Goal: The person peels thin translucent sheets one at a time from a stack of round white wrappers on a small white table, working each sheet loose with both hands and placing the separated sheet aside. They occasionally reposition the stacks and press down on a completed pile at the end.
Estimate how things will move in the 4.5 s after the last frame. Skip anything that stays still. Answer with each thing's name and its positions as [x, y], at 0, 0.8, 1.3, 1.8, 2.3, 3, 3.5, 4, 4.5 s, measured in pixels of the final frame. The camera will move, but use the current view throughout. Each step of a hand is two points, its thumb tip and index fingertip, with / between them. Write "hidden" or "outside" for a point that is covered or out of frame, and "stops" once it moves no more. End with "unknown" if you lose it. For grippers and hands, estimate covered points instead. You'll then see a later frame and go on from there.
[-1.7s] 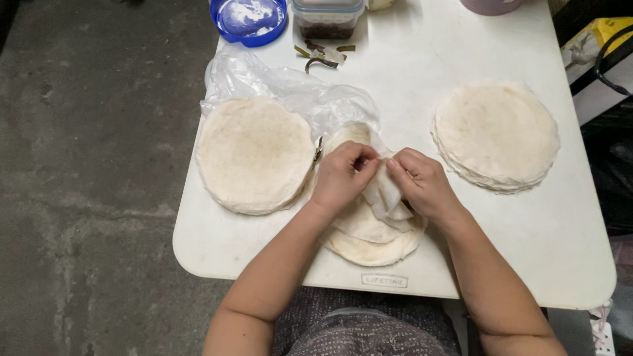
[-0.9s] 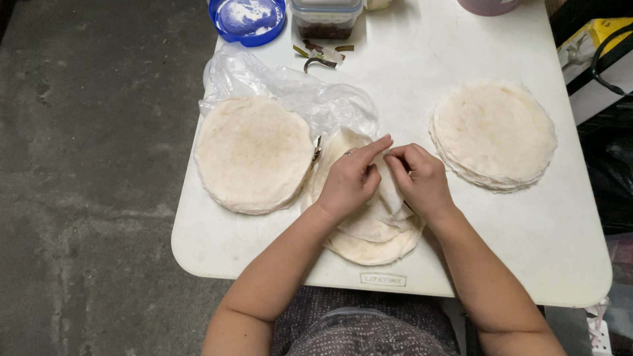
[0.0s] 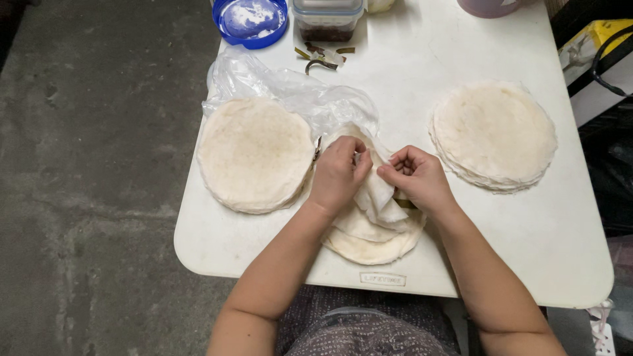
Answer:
thin round white wrapper sheet: [374, 193] [380, 188] [387, 191] [390, 194] [371, 211] [371, 202] [372, 182] [397, 175] [387, 189]
left hand: [368, 154]/[361, 150] [371, 152]/[364, 144] [385, 164]/[384, 149] [403, 169]/[413, 134] [397, 192]/[384, 141] [362, 155]/[355, 154] [359, 146]/[354, 149] [382, 166]/[377, 145] [371, 166]/[393, 158]
right hand: [381, 168]/[389, 167] [393, 166]/[400, 168] [398, 159]/[401, 156] [409, 154]/[409, 163] [386, 170]/[390, 166] [389, 165]/[386, 163] [403, 151]/[401, 151] [413, 153]/[420, 140] [385, 166]/[381, 161]

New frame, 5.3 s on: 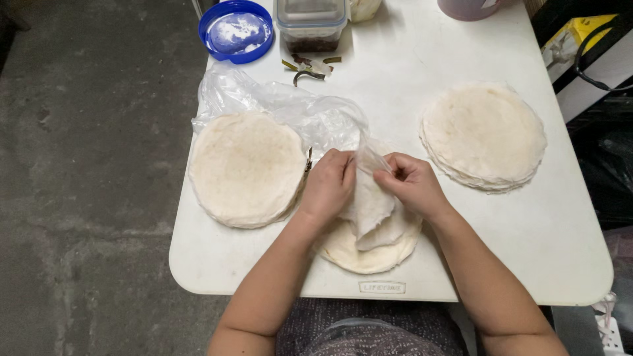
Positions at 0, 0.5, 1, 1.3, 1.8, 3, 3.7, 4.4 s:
thin round white wrapper sheet: [371, 198] [374, 202] [373, 201] [372, 208] [373, 208] [386, 179] [377, 152] [379, 183]
left hand: [353, 162]/[354, 155] [358, 157]/[344, 159] [353, 163]/[348, 160] [372, 173]/[356, 149] [368, 166]/[359, 163] [352, 154]/[342, 151] [348, 152]/[347, 136] [374, 180]/[377, 170]
right hand: [378, 175]/[387, 182] [382, 173]/[394, 158] [389, 165]/[392, 168] [383, 173]/[394, 166] [381, 177]/[387, 159] [425, 143]/[447, 126] [445, 138]/[453, 129] [394, 164]/[403, 163]

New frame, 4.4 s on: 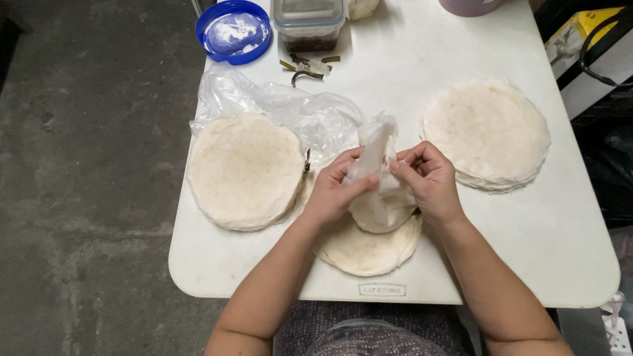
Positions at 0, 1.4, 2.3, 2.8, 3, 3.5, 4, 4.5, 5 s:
thin round white wrapper sheet: [380, 183] [378, 192] [372, 193] [371, 193] [370, 195] [369, 196] stops
left hand: [374, 180]/[377, 170] [369, 170]/[370, 173] [376, 180]/[376, 175] [371, 180]/[372, 172] [371, 180]/[371, 178] [369, 184]/[373, 176] [365, 182]/[370, 174] [361, 187]/[368, 173] [358, 174]/[363, 172]
right hand: [394, 164]/[404, 163] [378, 176]/[404, 143] [384, 173]/[388, 168] [382, 175]/[385, 166] [378, 175]/[382, 169] [380, 171]/[385, 166] [374, 181]/[381, 170] [375, 175]/[382, 171] [370, 174]/[369, 163]

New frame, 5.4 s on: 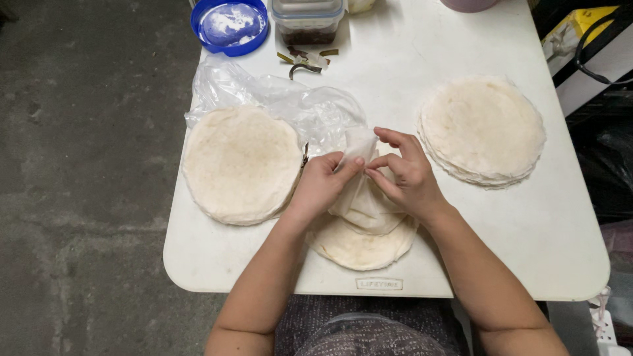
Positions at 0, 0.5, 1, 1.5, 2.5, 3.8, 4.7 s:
thin round white wrapper sheet: [361, 190] [361, 189] [360, 189] [357, 187] [389, 181] [383, 198] [380, 192]
left hand: [360, 161]/[359, 173] [358, 159]/[355, 177] [358, 156]/[356, 176] [348, 150]/[340, 172] [376, 164]/[379, 150] [365, 191]/[367, 150] [358, 190]/[353, 145]
right hand: [368, 172]/[372, 164] [368, 179]/[376, 170] [365, 176]/[372, 168] [369, 180]/[373, 174] [409, 146]/[412, 145] [375, 187]/[375, 168] [379, 172]/[380, 167]

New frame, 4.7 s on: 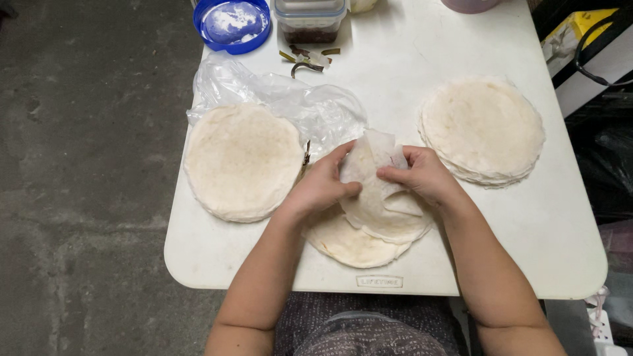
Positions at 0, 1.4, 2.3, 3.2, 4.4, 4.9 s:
thin round white wrapper sheet: [381, 191] [372, 194] [372, 190] [377, 185] [377, 178] [376, 188]
thin round white wrapper sheet: hidden hidden hidden [360, 222] [344, 200] [354, 216]
left hand: [359, 189]/[354, 144] [373, 170]/[357, 156] [349, 152]/[342, 152] [361, 157]/[353, 155] [347, 144]/[339, 145] [365, 156]/[357, 163]
right hand: [379, 171]/[381, 166] [372, 170]/[382, 161] [380, 160]/[390, 167] [376, 164]/[383, 158] [387, 159]/[385, 155] [378, 162]/[384, 158]

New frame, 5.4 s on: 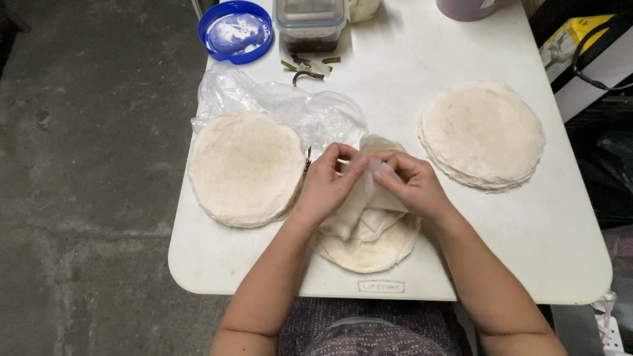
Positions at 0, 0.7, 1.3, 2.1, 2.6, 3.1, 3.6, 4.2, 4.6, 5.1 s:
thin round white wrapper sheet: [376, 193] [383, 183] [380, 202] [384, 202] [480, 179] [383, 204] [389, 205] [402, 193] [431, 183] [516, 176]
thin round white wrapper sheet: [348, 213] [350, 194] [354, 215] [354, 209] [465, 193] [360, 206] [359, 200] [364, 183] [368, 173] [385, 180]
left hand: [360, 158]/[354, 159] [344, 144]/[341, 155] [379, 184]/[360, 177] [357, 169]/[355, 159] [350, 167]/[397, 165] [355, 185]/[343, 170] [353, 169]/[348, 171] [349, 152]/[341, 166] [343, 148]/[335, 164] [344, 155]/[335, 166]
right hand: [381, 171]/[386, 175] [389, 158]/[391, 165] [373, 183]/[385, 183] [378, 169]/[387, 170] [500, 148]/[508, 156] [363, 175]/[366, 172] [373, 174]/[383, 164] [397, 154]/[396, 148] [451, 141]/[452, 134] [557, 126]/[562, 113]

